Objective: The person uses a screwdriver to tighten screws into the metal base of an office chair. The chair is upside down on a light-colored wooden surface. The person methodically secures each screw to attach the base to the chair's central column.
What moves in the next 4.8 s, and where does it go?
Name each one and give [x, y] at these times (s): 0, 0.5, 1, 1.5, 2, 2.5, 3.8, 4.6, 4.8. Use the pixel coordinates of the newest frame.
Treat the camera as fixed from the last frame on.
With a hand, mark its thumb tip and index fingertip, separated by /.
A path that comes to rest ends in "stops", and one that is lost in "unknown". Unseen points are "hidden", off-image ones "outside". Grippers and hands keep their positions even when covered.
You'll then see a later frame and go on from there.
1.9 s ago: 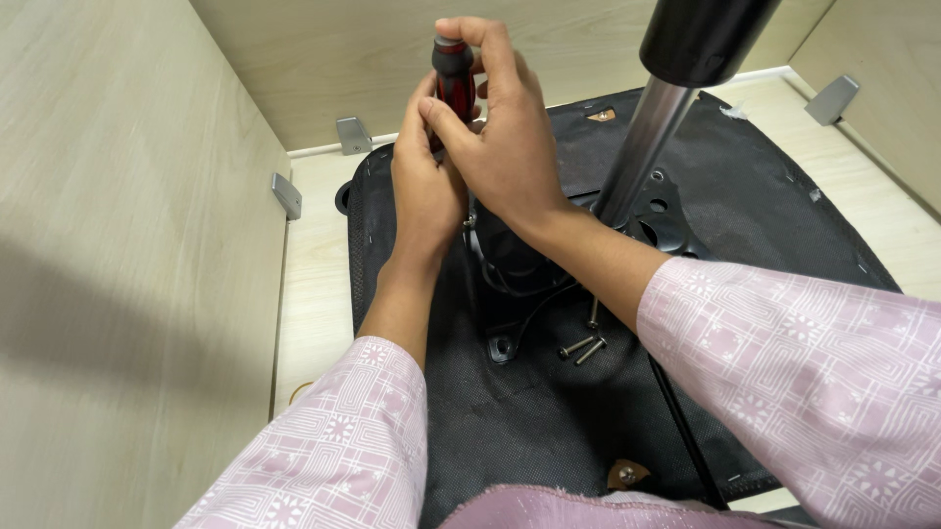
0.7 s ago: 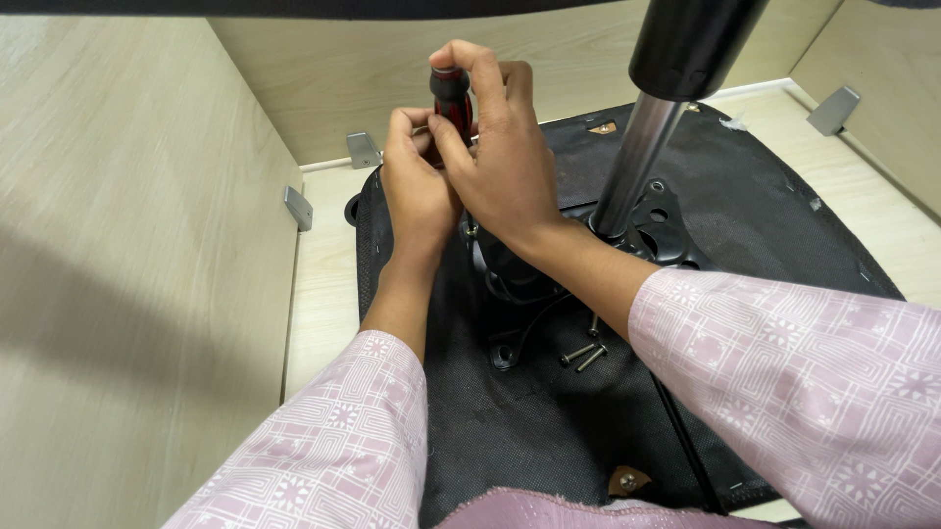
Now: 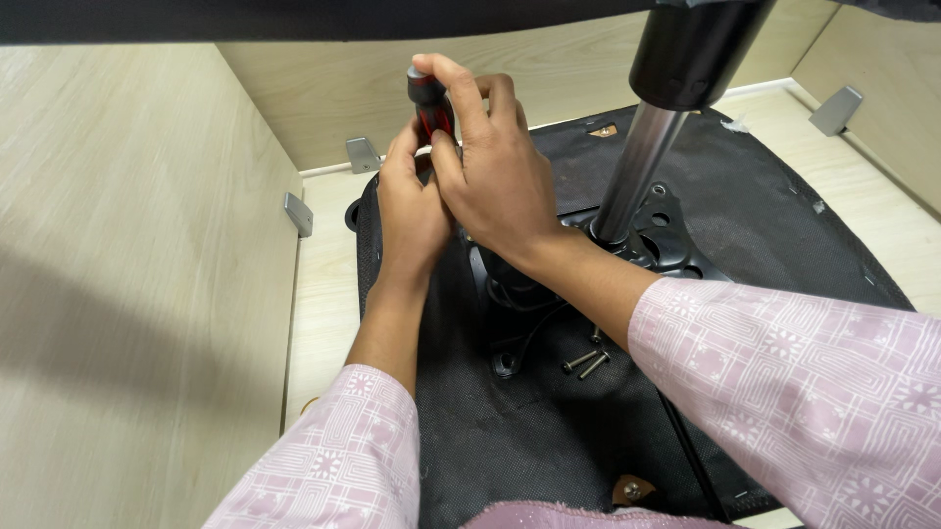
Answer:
left hand: [456, 147]/[444, 114] [464, 145]/[445, 134] [468, 132]/[449, 124] [459, 148]/[461, 130] [456, 149]/[449, 162] [474, 159]/[457, 140] [438, 94]/[443, 73] [432, 93]/[429, 49] [441, 99]/[434, 69]
right hand: [443, 135]/[429, 60] [421, 132]/[430, 55] [455, 118]/[431, 52] [438, 143]/[426, 61] [423, 144]/[454, 59] [456, 134]/[451, 66] [469, 125]/[434, 60] [437, 131]/[423, 60] [423, 144]/[432, 64]

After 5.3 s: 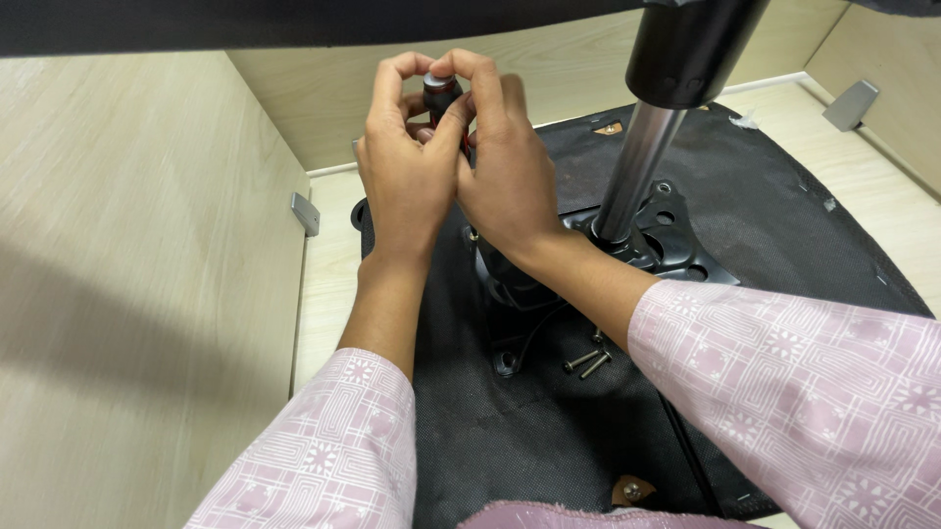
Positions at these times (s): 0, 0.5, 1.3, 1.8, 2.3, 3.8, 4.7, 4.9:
left hand: [464, 95]/[438, 67] [466, 106]/[456, 88] [464, 111]/[439, 95] [457, 125]/[446, 90] [465, 138]/[465, 123] [465, 144]/[453, 111] [462, 155]/[467, 128] [458, 160]/[469, 134]
right hand: [431, 131]/[448, 63] [463, 129]/[442, 64] [440, 147]/[438, 61] [453, 133]/[444, 51] [424, 115]/[441, 73] [422, 142]/[437, 50] [407, 130]/[407, 74] [427, 121]/[415, 60]

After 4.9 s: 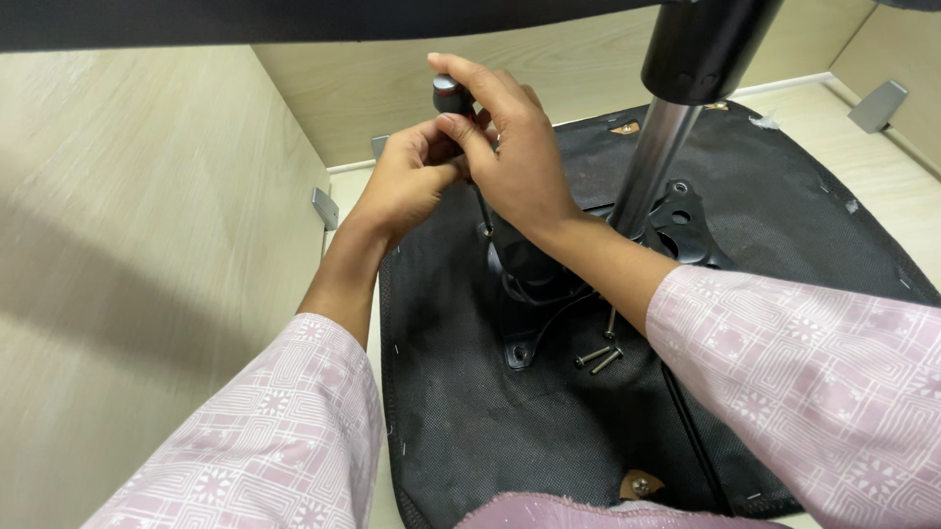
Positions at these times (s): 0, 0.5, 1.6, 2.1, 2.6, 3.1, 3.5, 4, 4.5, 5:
red and black screwdriver: [463, 132] [476, 131] [476, 123] [477, 122] [485, 125] stops
left hand: [473, 159]/[485, 134] [489, 158]/[458, 145] [487, 158]/[486, 126] [485, 147]/[497, 125] [491, 150]/[487, 137] [483, 157]/[484, 131] [491, 158]/[498, 130] [492, 166]/[493, 130] [486, 171]/[483, 156] [490, 172]/[494, 147]
right hand: [444, 121]/[434, 63] [434, 125]/[440, 76] [454, 114]/[461, 63] [464, 119]/[460, 60] [455, 120]/[466, 70] [465, 116]/[477, 72] [466, 113]/[486, 69] [470, 111]/[483, 67] [454, 125]/[469, 62] [474, 119]/[483, 50]

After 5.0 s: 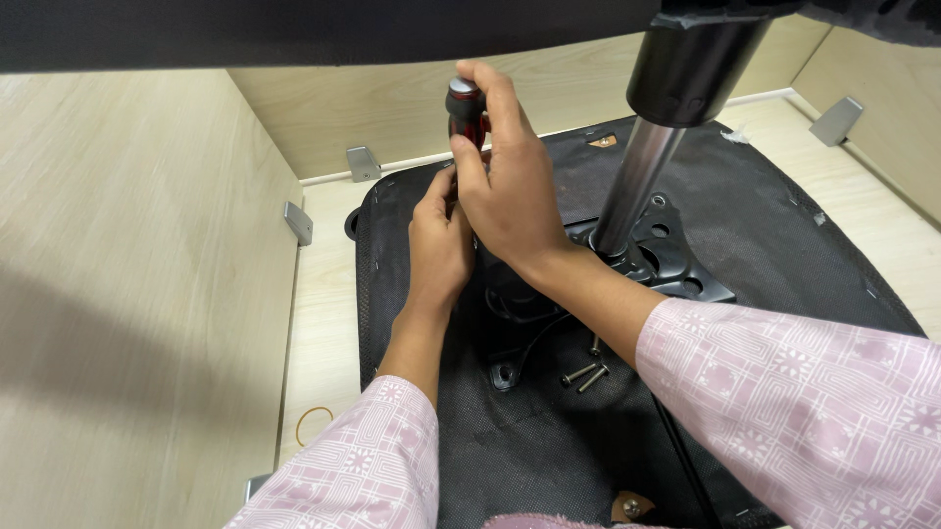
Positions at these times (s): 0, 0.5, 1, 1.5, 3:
red and black screwdriver: [468, 138] [468, 140] [466, 145] [465, 148] [446, 149]
left hand: [472, 187]/[476, 162] [478, 174]/[477, 136] [478, 184]/[465, 158] [471, 196]/[462, 165] [476, 172]/[459, 165]
right hand: [457, 137]/[466, 67] [464, 138]/[461, 68] [446, 145]/[451, 86] [437, 144]/[453, 90] [432, 149]/[428, 94]

